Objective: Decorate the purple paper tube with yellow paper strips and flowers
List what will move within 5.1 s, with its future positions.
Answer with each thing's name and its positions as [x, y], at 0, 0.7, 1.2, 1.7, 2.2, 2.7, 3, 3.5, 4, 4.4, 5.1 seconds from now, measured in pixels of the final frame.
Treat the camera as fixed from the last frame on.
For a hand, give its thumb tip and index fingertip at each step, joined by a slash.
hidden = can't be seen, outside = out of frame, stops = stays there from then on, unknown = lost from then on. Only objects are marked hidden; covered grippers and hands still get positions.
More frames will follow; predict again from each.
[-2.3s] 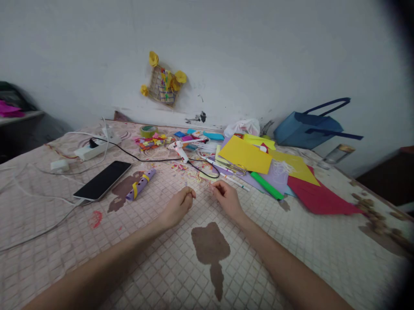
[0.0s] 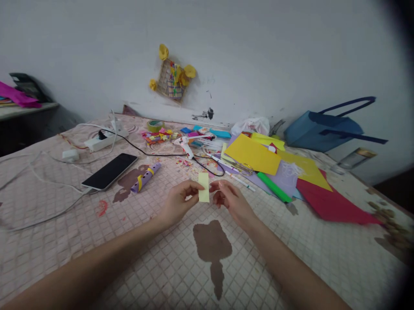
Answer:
small pale yellow paper strip: [204, 187] [208, 192] [206, 191] [203, 189] [202, 187] [212, 200] [209, 197] [210, 201] [208, 199] [208, 202] [205, 199]
gold-handled scissors: [237, 167] [237, 167] [237, 167] [242, 165] [246, 158] [225, 177] [229, 178] [229, 180] [222, 184] stops
left hand: [200, 195]/[202, 190] [204, 191]/[203, 192] [208, 199]/[202, 205] [206, 195]/[200, 200] [205, 193]/[199, 198] [210, 204]/[205, 206] [208, 200]/[205, 203] [209, 207]/[210, 203] [208, 203]/[202, 204] [208, 205]/[203, 195] [210, 204]/[205, 208]
right hand: [220, 182]/[213, 186] [213, 189]/[215, 194] [226, 180]/[224, 184] [248, 169]/[247, 168] [246, 166]/[246, 162] [216, 189]/[222, 187] [218, 188]/[223, 186] [218, 191]/[223, 189] [213, 198]/[216, 195] [215, 193]/[217, 195] [212, 198]/[217, 194]

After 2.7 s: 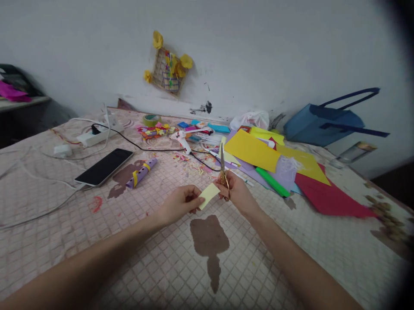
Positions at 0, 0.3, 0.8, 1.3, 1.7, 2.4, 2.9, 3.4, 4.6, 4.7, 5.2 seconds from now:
gold-handled scissors: [223, 171] [226, 173] [226, 175] [219, 179] [220, 179] [220, 180] [218, 180] stops
left hand: [207, 200]/[202, 202] [205, 195]/[202, 198] [205, 202]/[207, 199] [205, 199]/[198, 199] [204, 200]/[200, 191] [206, 200]/[201, 204] [204, 195]/[198, 201] stops
right hand: [213, 184]/[219, 182] [215, 183]/[221, 182] [215, 186]/[220, 185] [209, 194]/[213, 190] [211, 189]/[214, 190] [208, 194]/[214, 190] [207, 194]/[213, 190] stops

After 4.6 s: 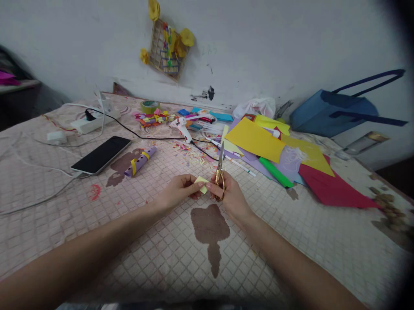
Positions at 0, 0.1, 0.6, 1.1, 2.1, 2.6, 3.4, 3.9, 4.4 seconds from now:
small pale yellow paper strip: [202, 184] [201, 184] [202, 186] [203, 187] [198, 189] [201, 191] [202, 191] stops
left hand: [205, 184]/[201, 189] [205, 184]/[200, 190] [204, 184]/[199, 191] [205, 185]/[199, 190] [198, 173]/[200, 187] [204, 181]/[196, 191] [208, 188]/[199, 196] [209, 192]/[200, 199] [209, 196]/[203, 201]

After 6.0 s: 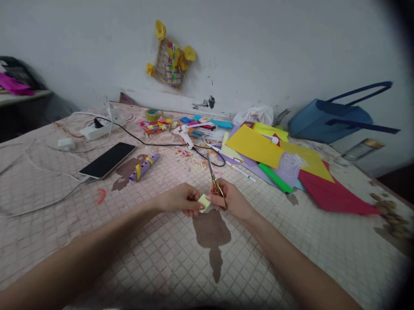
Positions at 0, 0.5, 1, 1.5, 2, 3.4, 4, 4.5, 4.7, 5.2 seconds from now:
small pale yellow paper strip: [204, 202] [200, 206] [202, 189] [202, 192] [202, 190] [204, 185] [192, 169] [190, 168] stops
gold-handled scissors: [215, 182] [213, 185] [220, 178] [217, 180] [219, 178] [216, 179] [208, 188] stops
left hand: [207, 208]/[199, 211] [207, 197]/[200, 203] [206, 189]/[199, 195] [207, 192]/[201, 197] [207, 197]/[202, 200] [206, 188]/[200, 192] [194, 171]/[191, 177] [192, 170]/[189, 176] stops
right hand: [207, 200]/[213, 193] [205, 200]/[212, 195] [210, 188]/[215, 188] [205, 190]/[211, 189] [207, 189]/[214, 188] [206, 192]/[212, 189] [205, 192]/[208, 202] [201, 196]/[207, 205] stops

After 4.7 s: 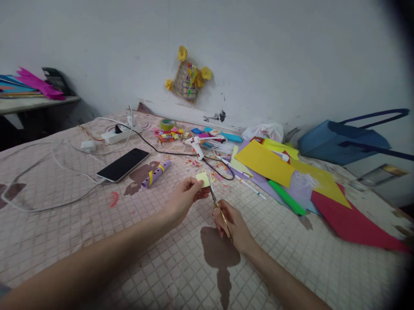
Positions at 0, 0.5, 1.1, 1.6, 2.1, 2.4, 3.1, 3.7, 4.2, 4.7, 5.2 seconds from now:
small pale yellow paper strip: [202, 180] [202, 180] [202, 180] [202, 180] [201, 180] [203, 181] [208, 183] [206, 183] [207, 183] [206, 182] [206, 192]
gold-handled scissors: [217, 204] [217, 204] [216, 203] [216, 201] [216, 199] [220, 199] [231, 201] [232, 201] [232, 200] [232, 201] [229, 207]
left hand: [205, 182]/[201, 187] [205, 181]/[200, 187] [205, 182]/[200, 188] [205, 182]/[199, 188] [204, 182]/[199, 187] [205, 182]/[199, 188] [209, 186]/[203, 188] [208, 185]/[202, 188] [208, 186]/[202, 187] [206, 185]/[201, 188] [207, 196]/[201, 197]
right hand: [212, 210]/[218, 220] [213, 209]/[218, 218] [213, 210]/[218, 218] [212, 211]/[220, 214] [213, 209]/[220, 211] [214, 205]/[220, 212] [240, 199]/[231, 219] [242, 198]/[233, 220] [243, 198]/[233, 220] [243, 197]/[234, 221] [243, 201]/[232, 230]

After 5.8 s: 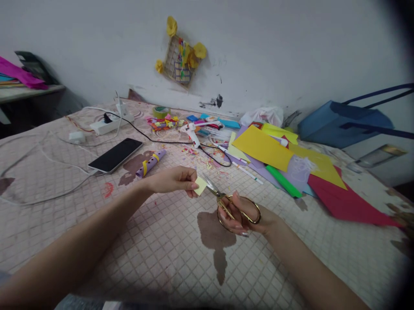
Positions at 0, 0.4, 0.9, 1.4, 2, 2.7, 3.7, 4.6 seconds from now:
small pale yellow paper strip: [200, 185] [198, 184] [199, 186] [198, 189] [204, 180] [213, 191] stops
gold-handled scissors: [221, 196] [220, 196] [219, 199] [220, 195] [236, 171] [239, 174] stops
left hand: [200, 189]/[194, 190] [198, 187]/[191, 187] [198, 190]/[193, 190] [198, 192]/[191, 192] [207, 182]/[200, 186] [215, 193]/[207, 194] [212, 190]/[210, 189] [212, 187]/[208, 191]
right hand: [233, 192]/[226, 219] [229, 193]/[226, 216] [228, 194]/[224, 219] [229, 195]/[226, 217] [244, 177]/[243, 174] [214, 189]/[219, 197] [215, 192]/[217, 190] [215, 189]/[216, 195]

